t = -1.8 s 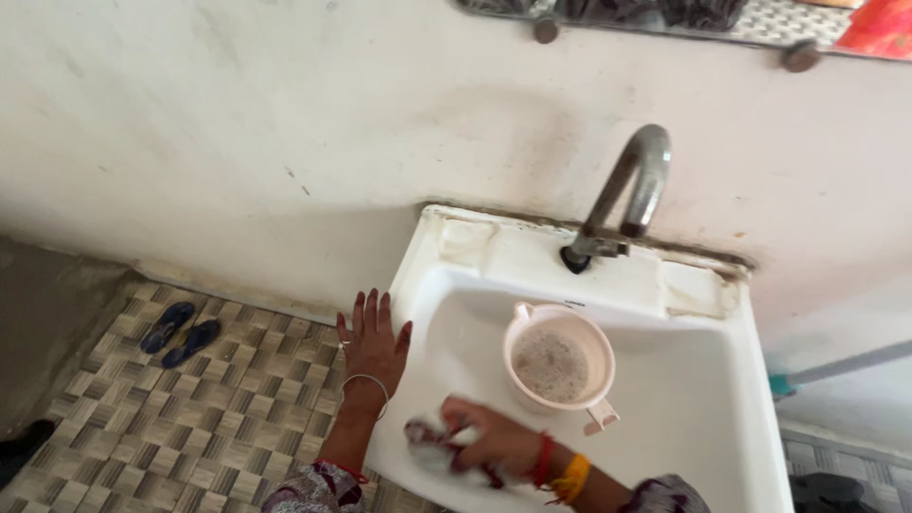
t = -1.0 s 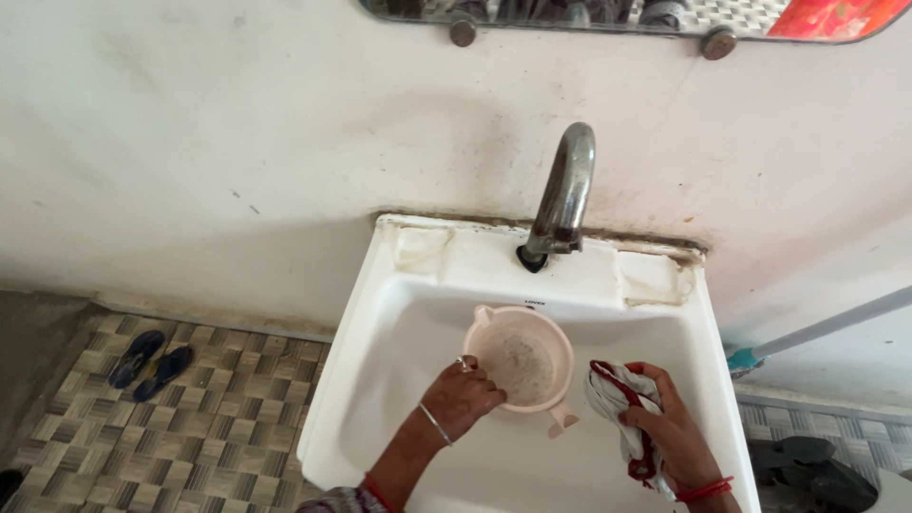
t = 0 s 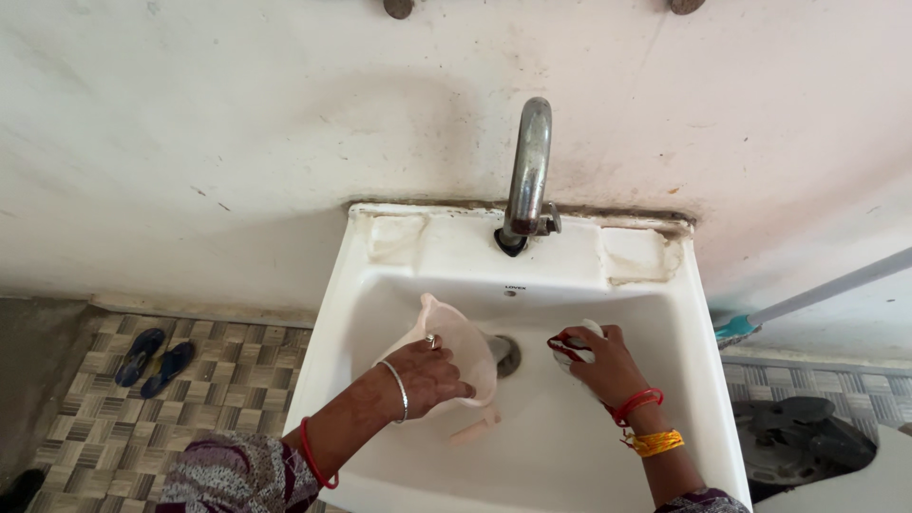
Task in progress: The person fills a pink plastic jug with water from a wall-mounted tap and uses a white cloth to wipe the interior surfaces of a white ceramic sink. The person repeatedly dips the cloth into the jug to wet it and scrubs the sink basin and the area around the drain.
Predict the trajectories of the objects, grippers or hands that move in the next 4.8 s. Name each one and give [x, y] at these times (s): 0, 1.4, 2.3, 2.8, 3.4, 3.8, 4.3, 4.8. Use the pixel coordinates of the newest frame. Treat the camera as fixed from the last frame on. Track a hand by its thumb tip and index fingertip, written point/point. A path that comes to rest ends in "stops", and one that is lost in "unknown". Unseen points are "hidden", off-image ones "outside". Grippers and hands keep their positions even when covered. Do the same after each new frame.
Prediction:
pink plastic jug: [453, 353] [423, 342] [482, 286] [497, 276] stops
white cloth with red trim: [574, 346] [554, 351] [583, 239] [629, 244] [646, 222] [604, 262] [611, 262] [613, 256]
metal tap handle: [550, 221] [550, 221] [550, 221] [562, 199] [564, 202] [572, 207] [564, 202] [564, 204]
left hand: [435, 387]/[465, 396] [478, 394]/[492, 384] [471, 341]/[485, 330] [478, 333]/[498, 317] [486, 330]/[504, 313] [469, 327]/[488, 312] [471, 331]/[489, 317] [476, 332]/[489, 321]
right hand: [572, 364]/[569, 331] [552, 371]/[551, 341] [558, 236]/[559, 198] [558, 217]/[549, 204] [559, 226]/[553, 214] [566, 222]/[557, 204] [559, 201]/[551, 217] [558, 208]/[550, 220]

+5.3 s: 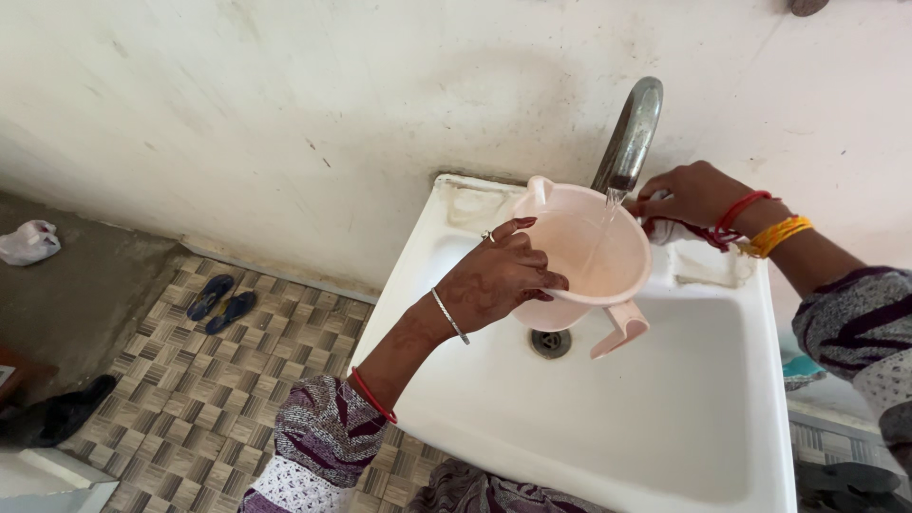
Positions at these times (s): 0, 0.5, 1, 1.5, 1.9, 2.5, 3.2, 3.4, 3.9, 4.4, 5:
white cloth with red trim: [681, 231] [688, 241] [696, 245] [697, 247] [694, 248] [692, 249] [716, 244] [736, 226] [718, 244] [714, 246] [703, 253]
right hand: [637, 210]/[645, 209] [629, 212]/[656, 225] [632, 212]/[644, 222] [636, 213]/[639, 219] [631, 214]/[645, 221] [635, 214]/[641, 216] [639, 226]/[641, 216] [636, 227]/[632, 214] [624, 227]/[631, 209] stops

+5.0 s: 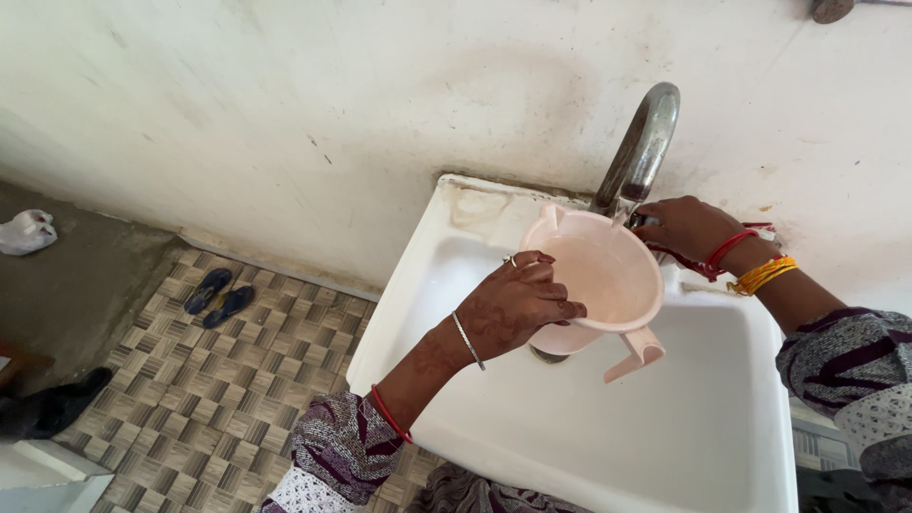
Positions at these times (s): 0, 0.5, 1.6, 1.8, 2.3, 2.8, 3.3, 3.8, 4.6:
pink plastic jug: [590, 275] [587, 279] [543, 266] [530, 267] [492, 229] [483, 180] [481, 176] [466, 189] [470, 162]
white cloth with red trim: [712, 261] [687, 268] [666, 264] [659, 263] [623, 251] [604, 266] [564, 280] [481, 146] [472, 177]
left hand: [562, 319]/[580, 313] [559, 321]/[574, 314] [520, 308]/[538, 300] [506, 307]/[527, 301] [488, 272]/[500, 257] [487, 215]/[502, 201] [487, 221]/[499, 201] [462, 209]/[424, 149] [467, 203]/[453, 168]
right hand: [632, 232]/[637, 219] [655, 229]/[630, 219] [615, 223]/[639, 222] [608, 217]/[651, 229] [612, 205]/[610, 200] [586, 242]/[590, 226] [552, 278]/[545, 228] [488, 142]/[493, 105] [470, 209]/[473, 198]

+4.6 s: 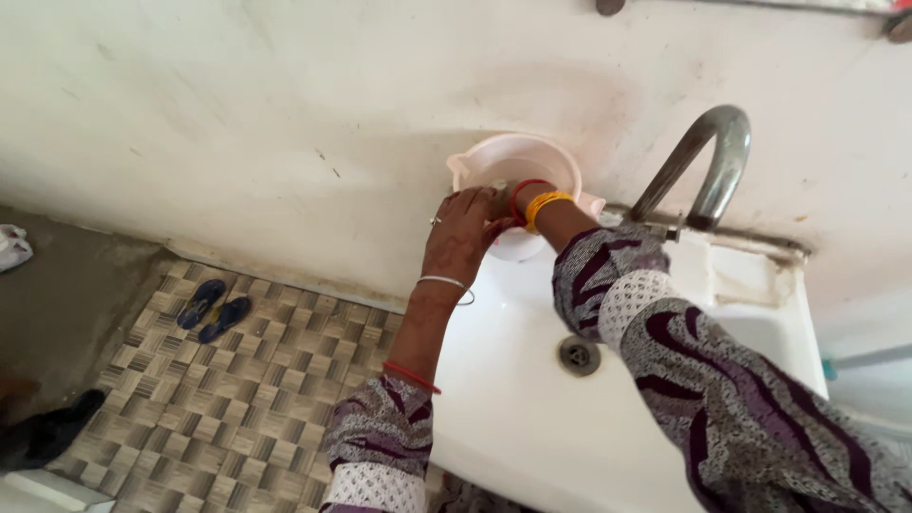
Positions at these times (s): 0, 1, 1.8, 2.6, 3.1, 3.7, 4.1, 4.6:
pink plastic jug: [519, 188] [502, 187] [495, 202] [509, 220] [516, 197] [506, 193] [509, 191] [481, 191]
white cloth with red trim: [499, 194] [507, 224] [514, 211] [512, 163] [518, 234] [526, 246] [521, 211] [511, 149]
left hand: [507, 226]/[492, 190] [514, 244]/[482, 150] [511, 236]/[481, 147] [508, 174]/[510, 129] [489, 189]/[505, 156] [491, 208]/[504, 164] [493, 201]/[510, 166] [525, 204]/[503, 112]
right hand: [498, 226]/[499, 214] [495, 226]/[496, 211] [521, 183]/[512, 181] [522, 197]/[540, 114] [504, 225]/[498, 202] [508, 230]/[504, 221] [507, 256]/[498, 241] [535, 128]/[530, 113]

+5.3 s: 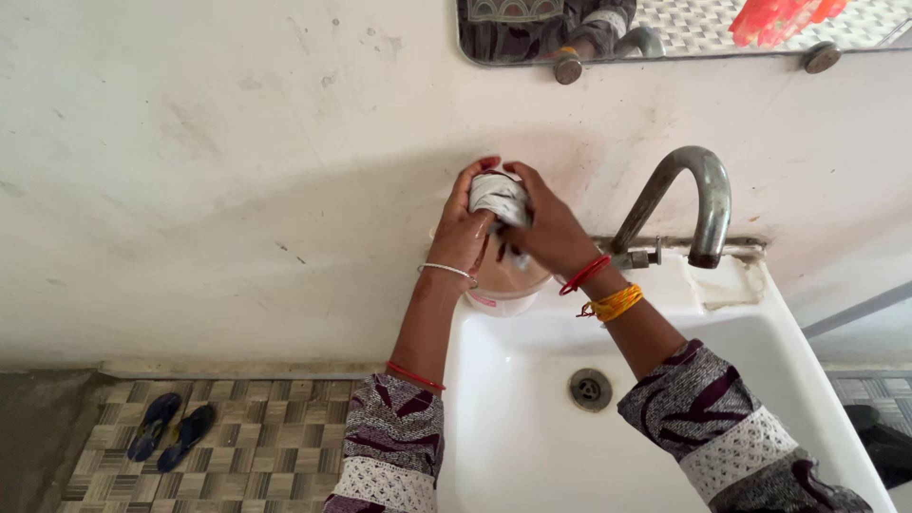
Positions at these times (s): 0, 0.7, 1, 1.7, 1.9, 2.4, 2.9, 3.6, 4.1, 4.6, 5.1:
white cloth with red trim: [499, 202] [502, 209] [496, 197] [507, 214] [514, 214] [513, 208] [546, 286] [572, 352] [557, 341] [475, 352] [556, 467]
left hand: [491, 219]/[492, 163] [531, 244]/[521, 217] [520, 224]/[524, 211] [527, 244]/[511, 237] [521, 222]/[505, 214] [515, 217]/[507, 211] [546, 329]/[521, 267] [554, 332]/[540, 320] [469, 392]/[460, 340] [460, 382]/[460, 334] [468, 375]/[462, 332]
right hand: [502, 232]/[505, 169] [528, 238]/[506, 170] [525, 218]/[479, 188] [520, 216]/[516, 202] [520, 208]/[517, 195] [522, 218]/[521, 192] [561, 326]/[555, 249] [579, 364]/[582, 314] [580, 335]/[571, 311] [493, 365]/[478, 343] [569, 471]/[537, 452]

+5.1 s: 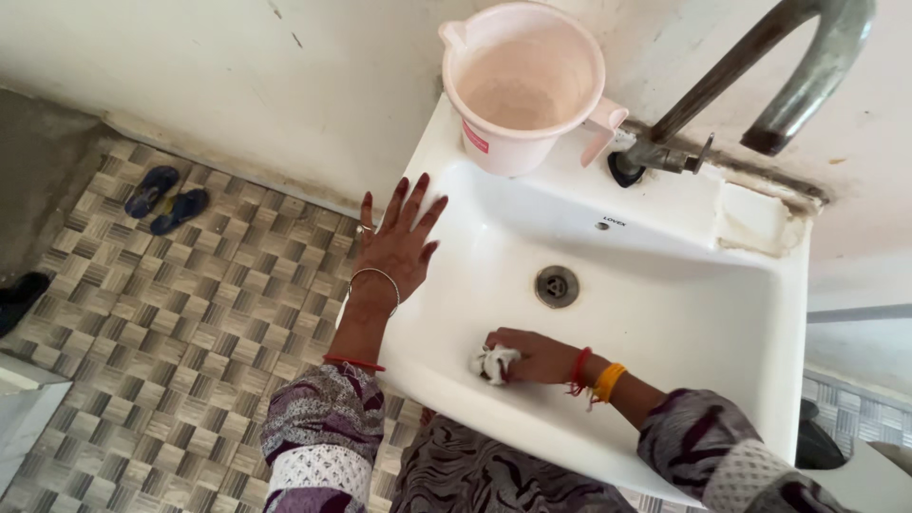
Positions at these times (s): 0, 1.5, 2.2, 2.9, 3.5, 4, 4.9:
white cloth with red trim: [496, 362] [583, 367] [474, 321] [480, 237] [644, 300] [478, 299] [505, 271]
left hand: [435, 241]/[445, 193] [458, 229]/[444, 185] [452, 234]/[441, 199] [455, 234]/[444, 195] [455, 247]/[452, 209] [457, 235]/[454, 197] [460, 238]/[455, 204]
right hand: [507, 370]/[483, 344] [592, 369]/[571, 335] [489, 336]/[468, 302] [471, 262]/[477, 227] [627, 326]/[633, 287] [446, 322]/[474, 284] [488, 296]/[493, 260]

